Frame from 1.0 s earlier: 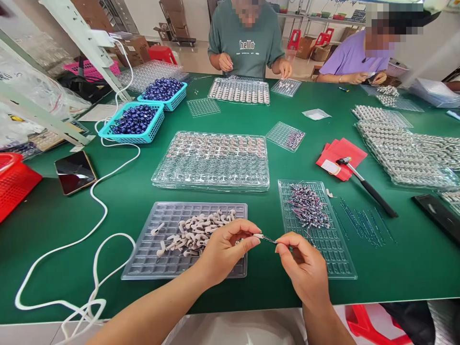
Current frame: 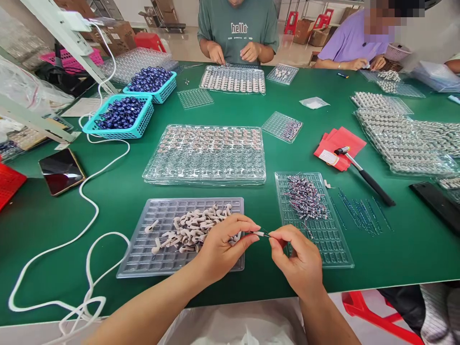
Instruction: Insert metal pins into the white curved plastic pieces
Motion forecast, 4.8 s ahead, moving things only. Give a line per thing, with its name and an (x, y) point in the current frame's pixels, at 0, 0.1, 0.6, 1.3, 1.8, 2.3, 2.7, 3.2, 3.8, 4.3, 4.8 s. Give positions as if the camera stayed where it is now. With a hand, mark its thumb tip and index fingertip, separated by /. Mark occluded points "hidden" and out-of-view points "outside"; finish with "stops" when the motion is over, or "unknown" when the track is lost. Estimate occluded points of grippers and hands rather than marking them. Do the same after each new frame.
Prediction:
left hand: (256, 237)/(262, 233) (256, 238)/(262, 234) (257, 239)/(263, 235) (257, 238)/(262, 235) (257, 242)/(264, 238) (257, 243)/(266, 240) (257, 243)/(265, 241) (255, 237)/(263, 230) (251, 237)/(253, 242) (251, 234)/(255, 229) (181, 225)/(188, 224)
right hand: (275, 239)/(271, 240) (275, 239)/(270, 240) (273, 239)/(269, 240) (270, 243)/(269, 231) (271, 243)/(267, 243) (270, 245)/(266, 243) (270, 247)/(266, 243) (273, 239)/(270, 238) (270, 237)/(269, 239) (271, 241)/(269, 242) (265, 258)/(260, 245)

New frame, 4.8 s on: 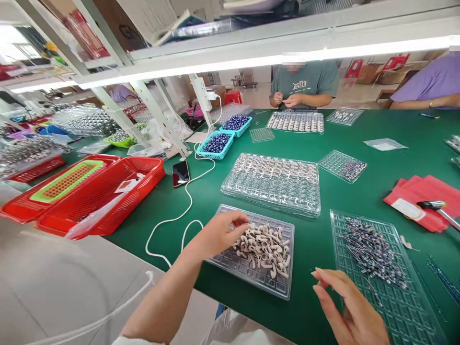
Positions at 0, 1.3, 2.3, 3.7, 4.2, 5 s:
left hand: (251, 229)/(252, 231) (276, 181)/(269, 181) (325, 291)/(320, 275) (312, 265)/(311, 271) (313, 267)/(310, 275) (316, 269)/(306, 274)
right hand: (319, 290)/(315, 275) (381, 293)/(374, 289) (332, 286)/(327, 285) (324, 277)/(320, 271) (323, 280)/(319, 273) (328, 284)/(323, 283)

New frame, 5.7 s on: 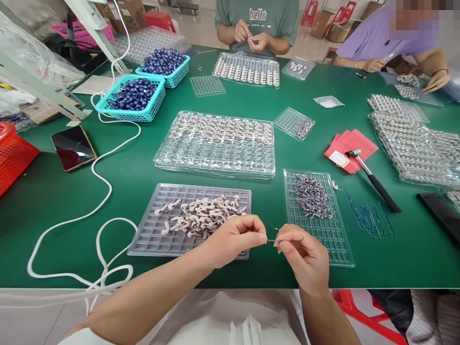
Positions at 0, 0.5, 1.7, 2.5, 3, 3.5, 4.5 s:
white curved plastic piece: hidden (249, 224) (264, 224) (269, 227) (269, 229) (268, 226) (272, 232)
metal pin with thin wires: (275, 241) (276, 232) (277, 229) (276, 229) (273, 230) (274, 229) hidden
left hand: (266, 238)/(259, 242) (251, 230)/(264, 215) (267, 225)/(271, 222) (267, 229)/(274, 227) (266, 231)/(276, 229) (265, 228)/(274, 226) (264, 231)/(278, 230)
right hand: (283, 243)/(279, 246) (287, 239)/(285, 240) (288, 233)/(286, 235) (281, 234)/(277, 233) (277, 236)/(272, 231) (276, 237)/(276, 228) (277, 239)/(273, 235)

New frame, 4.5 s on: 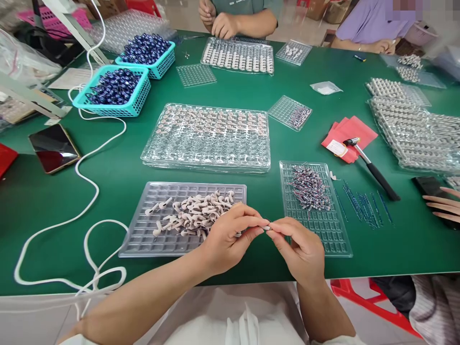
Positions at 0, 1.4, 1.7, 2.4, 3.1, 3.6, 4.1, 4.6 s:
metal pin with thin wires: hidden hidden hidden hidden hidden hidden (272, 230) (263, 226)
left hand: (259, 227)/(272, 226) (163, 179)/(167, 169) (161, 128)/(156, 123) (223, 167)/(221, 161) (273, 231)/(270, 230) (271, 231)/(268, 230) (262, 232)/(265, 229) (259, 228)/(261, 234)

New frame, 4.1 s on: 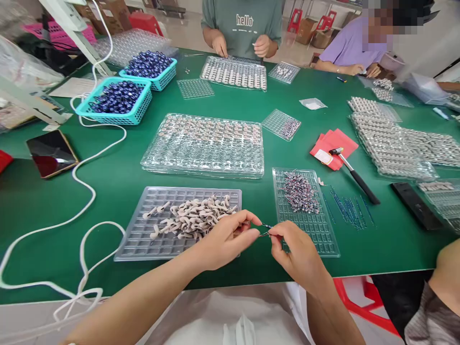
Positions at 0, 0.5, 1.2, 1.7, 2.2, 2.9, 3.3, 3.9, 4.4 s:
metal pin with thin wires: (265, 231) (257, 227) (260, 233) (261, 232) (262, 231) (266, 224) (265, 224) (263, 224) (261, 227)
left hand: (256, 232)/(259, 229) (253, 228)/(255, 234) (257, 232)/(255, 239) (254, 230)/(250, 238) (253, 230)/(247, 237) (250, 220)/(260, 207) (250, 223)/(261, 208) (250, 226)/(263, 209) (249, 227)/(269, 211)
right hand: (276, 238)/(270, 237) (263, 232)/(257, 228) (265, 236)/(262, 238) (269, 233)/(267, 237) (272, 233)/(269, 237) (275, 226)/(273, 226) (273, 226)/(270, 227) (271, 228)/(268, 228) (268, 232)/(263, 228)

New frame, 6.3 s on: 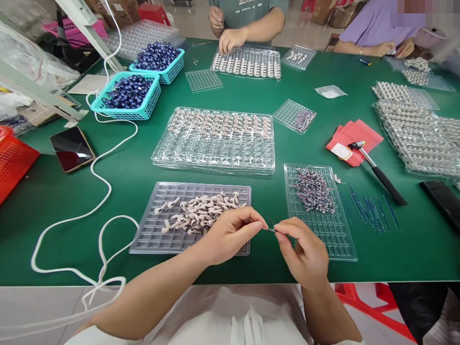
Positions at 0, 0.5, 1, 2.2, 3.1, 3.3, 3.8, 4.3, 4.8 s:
metal pin with thin wires: (272, 229) (271, 231) (270, 231) (326, 236) hidden hidden hidden (367, 238) (367, 238)
metal pin with thin wires: hidden hidden hidden hidden hidden hidden hidden (274, 237) (268, 245)
left hand: (261, 223)/(266, 233) (258, 224)/(265, 234) (260, 223)/(263, 234) (262, 230)/(258, 241) (255, 213)/(263, 212) (258, 215)/(264, 218) (258, 217)/(264, 220) (267, 244)/(282, 234) (261, 245)/(265, 251)
right hand: (280, 236)/(276, 231) (281, 236)/(274, 232) (281, 235)/(274, 231) (330, 241)/(324, 234) (357, 231)/(352, 225) (338, 216)/(333, 213) (333, 216)/(328, 213) (282, 241)/(283, 237) (272, 247)/(271, 233)

